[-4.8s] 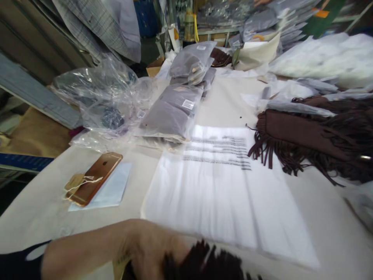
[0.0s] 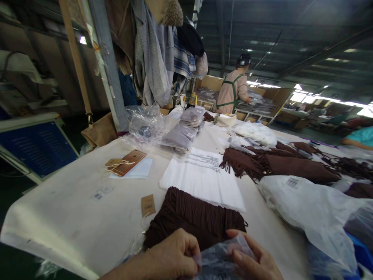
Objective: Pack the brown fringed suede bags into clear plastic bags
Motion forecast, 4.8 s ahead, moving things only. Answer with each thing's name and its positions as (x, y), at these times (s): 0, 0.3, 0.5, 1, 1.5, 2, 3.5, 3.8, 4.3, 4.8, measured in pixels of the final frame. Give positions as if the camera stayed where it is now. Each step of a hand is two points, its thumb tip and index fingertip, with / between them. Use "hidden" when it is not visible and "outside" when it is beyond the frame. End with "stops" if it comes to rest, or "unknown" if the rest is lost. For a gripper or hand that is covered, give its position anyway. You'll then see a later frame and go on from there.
small translucent plastic packet: (221, 261) (210, 235) (204, 222) (205, 223) (196, 216) stops
left hand: (194, 270)/(197, 268) (185, 219)/(183, 226) (183, 206)/(181, 216) (199, 225)/(205, 213) (176, 213)/(182, 203) (151, 209)/(144, 201) (65, 279)/(100, 258) (180, 226)/(179, 223) (192, 201)/(206, 193) (192, 194)/(196, 180)

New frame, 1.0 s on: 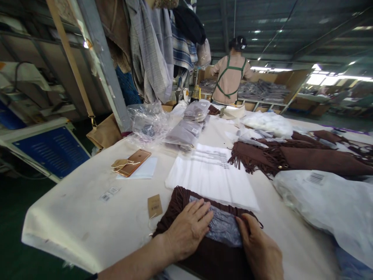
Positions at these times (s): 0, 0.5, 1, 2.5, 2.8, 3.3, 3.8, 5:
small translucent plastic packet: (216, 224) (206, 216) stops
clear plastic bag with printed text: (211, 176) (211, 176) (211, 176) (211, 176) (211, 176) (211, 176) (211, 171) (222, 177)
left hand: (209, 228)/(215, 214) (183, 215)/(189, 204) (158, 210)/(151, 202) outside/(110, 260) (186, 233)/(186, 227) (200, 203)/(215, 193) (200, 193)/(204, 178) (181, 160)/(184, 159)
right hand: (240, 221)/(242, 216) (208, 233)/(210, 216) (209, 234)/(210, 219) (211, 236)/(212, 213) (208, 234)/(222, 213) (237, 201)/(232, 188) (225, 190)/(219, 177) (264, 191)/(262, 182)

